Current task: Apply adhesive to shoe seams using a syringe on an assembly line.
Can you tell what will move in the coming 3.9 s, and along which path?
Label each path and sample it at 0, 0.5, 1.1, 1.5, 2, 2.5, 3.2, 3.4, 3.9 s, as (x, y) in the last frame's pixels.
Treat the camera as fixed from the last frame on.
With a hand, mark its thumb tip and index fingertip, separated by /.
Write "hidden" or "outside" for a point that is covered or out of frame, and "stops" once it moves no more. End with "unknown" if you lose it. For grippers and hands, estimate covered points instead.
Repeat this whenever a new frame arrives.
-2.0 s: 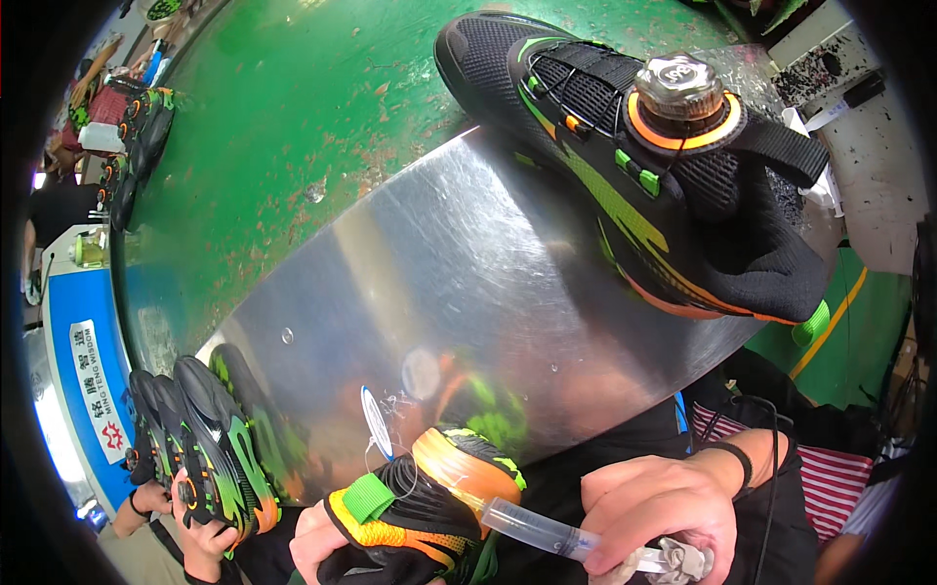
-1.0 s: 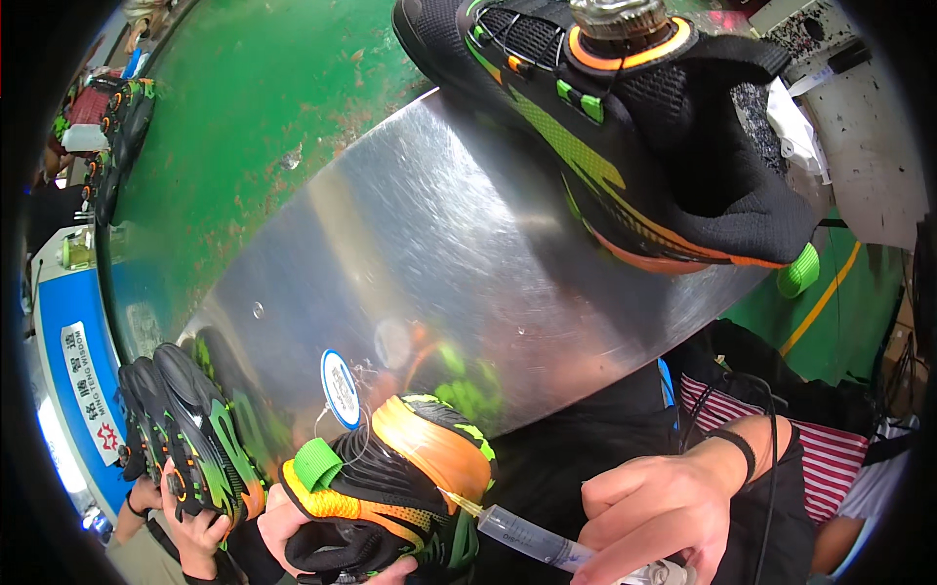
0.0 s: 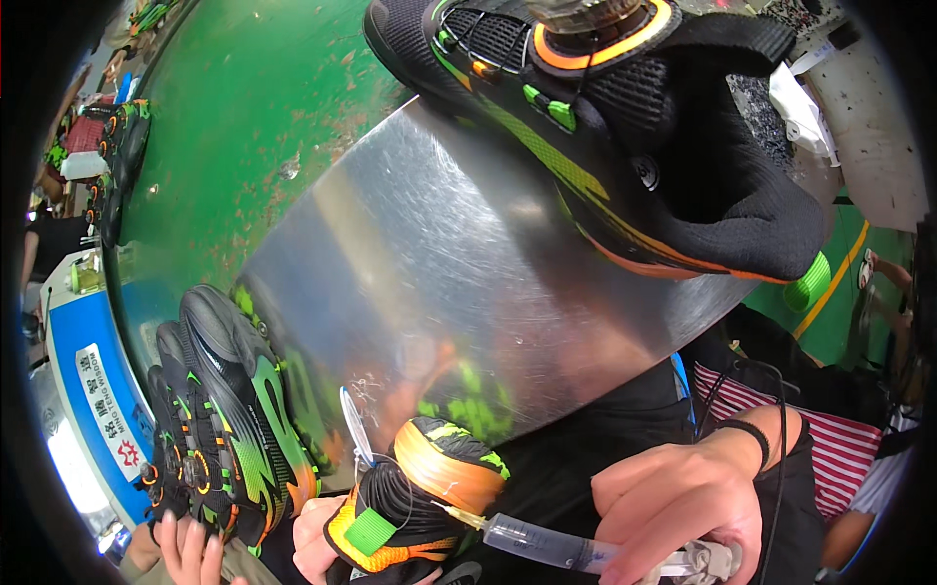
clear syringe with yellow tip: (550, 547) (550, 533) (859, 389) (854, 353) (841, 296) (813, 294) (762, 299) (755, 277) (750, 272)
black-green sneaker with round tag: (413, 500) (421, 493) (467, 434) (538, 303) outside outside stops
black-green sneaker with orange dial: (600, 124) (600, 124) (600, 124) (607, 86) outside hidden hidden hidden hidden
black-green sneaker with orange dial: (249, 409) (249, 409) (249, 409) (249, 409) (249, 409) (249, 409) (265, 385) (370, 440) (359, 432)
left hand: (255, 525)/(222, 478) (409, 547)/(355, 497) (427, 556)/(457, 501) (576, 361)/(618, 293) outside (134, 449)/(66, 398) (294, 480)/(229, 454) (362, 527)/(348, 537) (353, 520)/(319, 522)

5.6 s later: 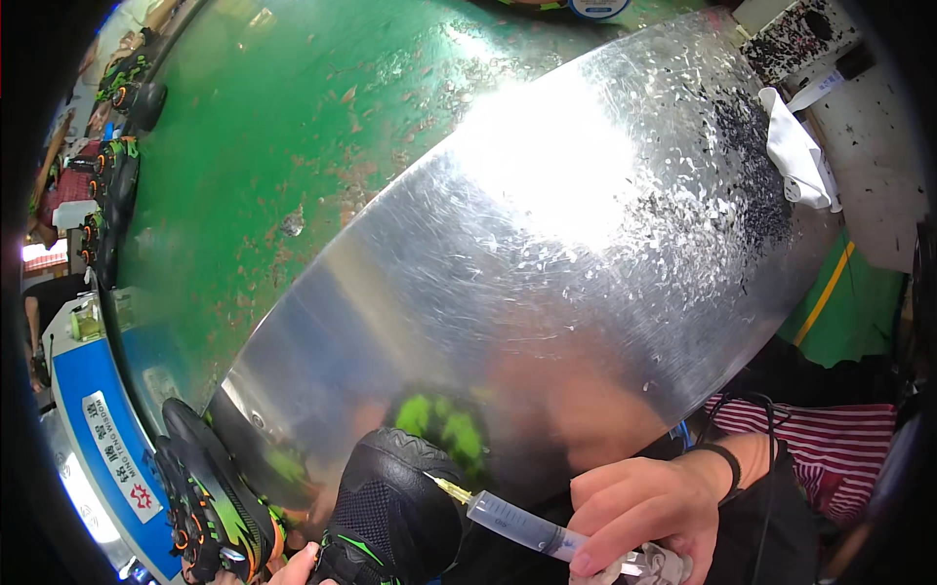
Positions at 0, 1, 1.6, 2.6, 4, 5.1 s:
clear syringe with yellow tip: (530, 529) (726, 386) (726, 378) (713, 401) (610, 582) (599, 549)
black-green sneaker with orange dial: (384, 524) (407, 525) (400, 490) (385, 518) (405, 516) (411, 512)
left hand: outside/(330, 578) outside (385, 584)/outside (361, 575)/(349, 560) outside (428, 575)/(371, 531)
right hand: outside/(578, 568) (726, 556)/(748, 432) (724, 526)/(742, 374) (695, 546)/(725, 439) outside outside

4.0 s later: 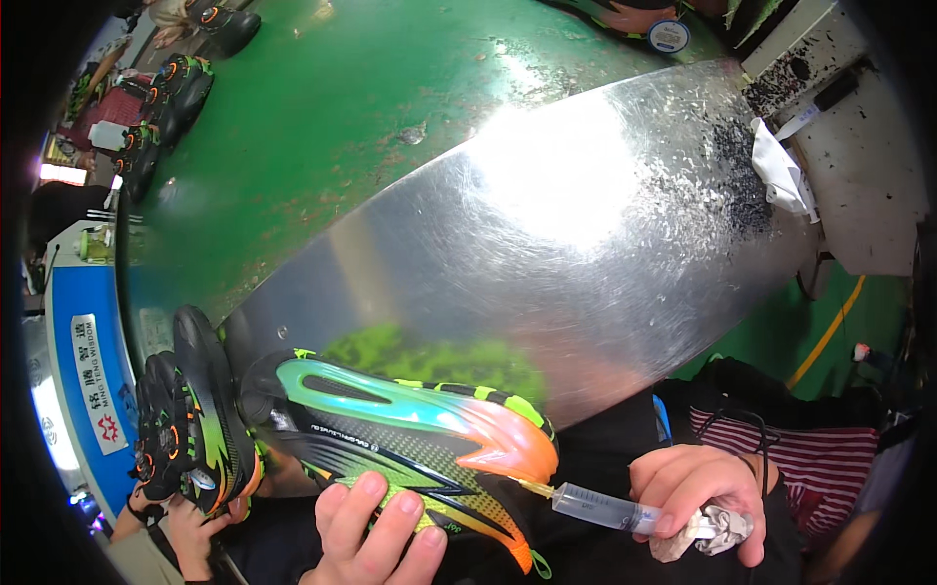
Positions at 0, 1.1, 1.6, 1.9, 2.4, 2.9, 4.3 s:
clear syringe with yellow tip: (608, 510) (599, 463) (580, 464) (573, 466) (611, 469) (731, 361) (709, 358)
black-green sneaker with orange dial: (403, 446) (405, 430) (371, 416) (361, 413) (367, 413) (378, 441) (337, 223)
left hand: (423, 537)/(426, 519) (423, 495)/(394, 402) (380, 488)/(290, 358) (374, 493)/(293, 354) (398, 489)/(332, 388) outside (299, 332)/(242, 162)
right hand: (755, 564)/(652, 535) (699, 565)/(658, 501) (660, 570)/(633, 505) (656, 575)/(623, 519) outside/(652, 526) (733, 489)/(732, 374) (709, 475)/(702, 363)

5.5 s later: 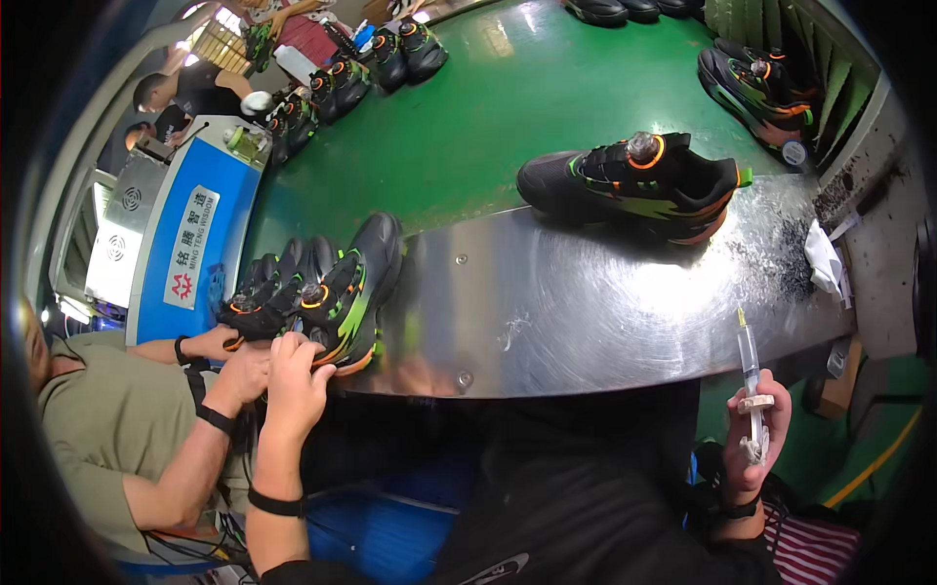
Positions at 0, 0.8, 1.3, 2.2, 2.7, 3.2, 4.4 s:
clear syringe with yellow tip: (750, 360) (754, 346) (759, 348) (758, 342) (763, 346) (766, 341) (747, 358)
black-green sneaker with round tag: (351, 295) (438, 349) (530, 375) (606, 354) (541, 339) (553, 363) (553, 362)
left hand: (335, 370)/(326, 348) (429, 382)/(439, 314) (578, 493)/(600, 461) (619, 495)/(642, 458) (551, 404)/(568, 385) (593, 477)/(617, 453) (545, 412)/(567, 389)
right hand: (748, 484)/(761, 380) (739, 460)/(762, 358) (753, 440)/(768, 357) (752, 437)/(769, 352) (750, 451)/(770, 360) (763, 441)/(779, 358) (729, 472)/(752, 377)

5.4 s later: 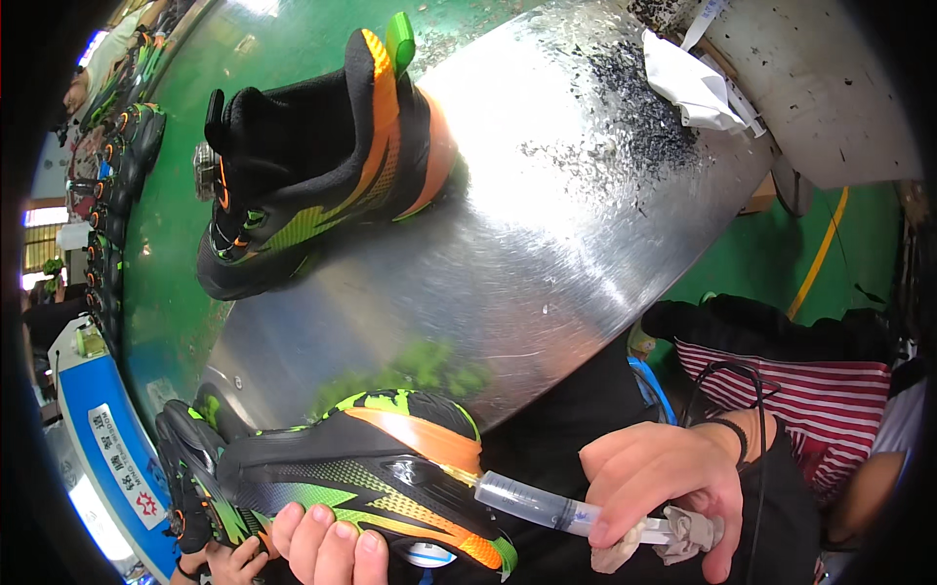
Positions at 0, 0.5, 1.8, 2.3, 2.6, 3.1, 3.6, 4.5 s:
clear syringe with yellow tip: (539, 506) (533, 484) (453, 497) (457, 518) (484, 520) (606, 348) (609, 325) (493, 463)
black-green sneaker with round tag: (373, 483) (356, 465) (311, 442) (311, 446) (315, 451) (302, 463) (355, 494) (363, 483)
left hand: (405, 547)/(372, 530) (383, 532)/(308, 476) (317, 513)/(240, 409) (320, 508)/(246, 413) (318, 507)/(245, 419) outside/(293, 545) (359, 571)/(318, 541) (363, 569)/(321, 536)
right hand: (719, 584)/(588, 541) (709, 561)/(596, 513) outside/(519, 554) outside/(508, 573) outside/(542, 571) (658, 510)/(642, 395) (631, 496)/(629, 362) (680, 558)/(532, 495)

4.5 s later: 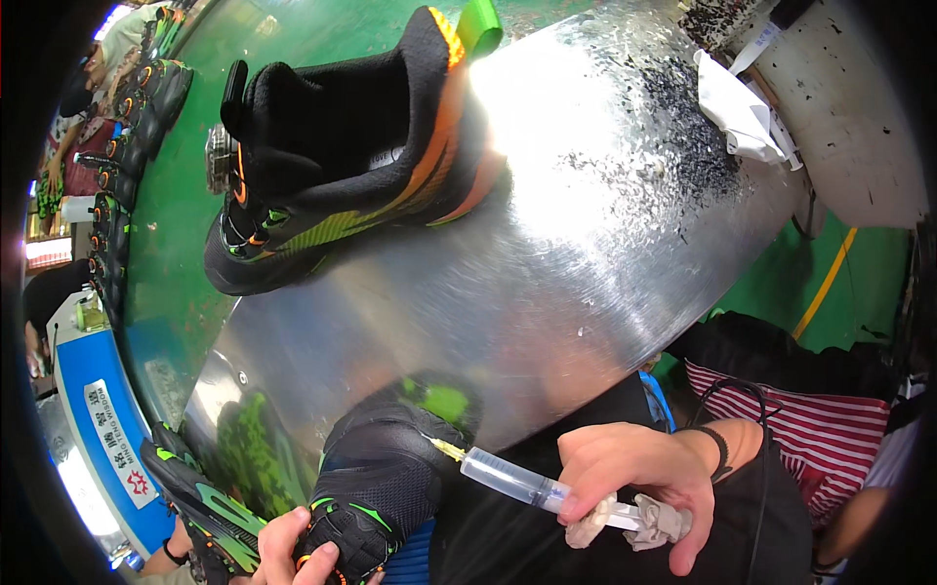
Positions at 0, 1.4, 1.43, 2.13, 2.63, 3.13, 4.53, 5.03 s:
clear syringe with yellow tip: (520, 484) (602, 385) (597, 376) (638, 407) (691, 342) (700, 291) (625, 431) (628, 383)
black-green sneaker with orange dial: (351, 161) (351, 161) (351, 161) (351, 161) (324, 219) (304, 13) outside outside
black-green sneaker with round tag: (373, 490) (244, 488) (246, 484) (330, 383) (341, 401) (334, 34) outside outside
left hand: (368, 574)/(331, 544) (271, 504)/(231, 449) (278, 500)/(236, 435) (342, 430)/(298, 327) (329, 429)/(358, 362) (235, 153)/(308, 67) (256, 541)/(283, 551) (345, 539)/(307, 527)
right hand: (690, 578)/(560, 518) (673, 482)/(637, 366) (668, 473)/(633, 358) (692, 545)/(654, 430) (755, 486)/(709, 367) (756, 456)/(714, 324) (665, 557)/(653, 439) (674, 515)/(651, 390)

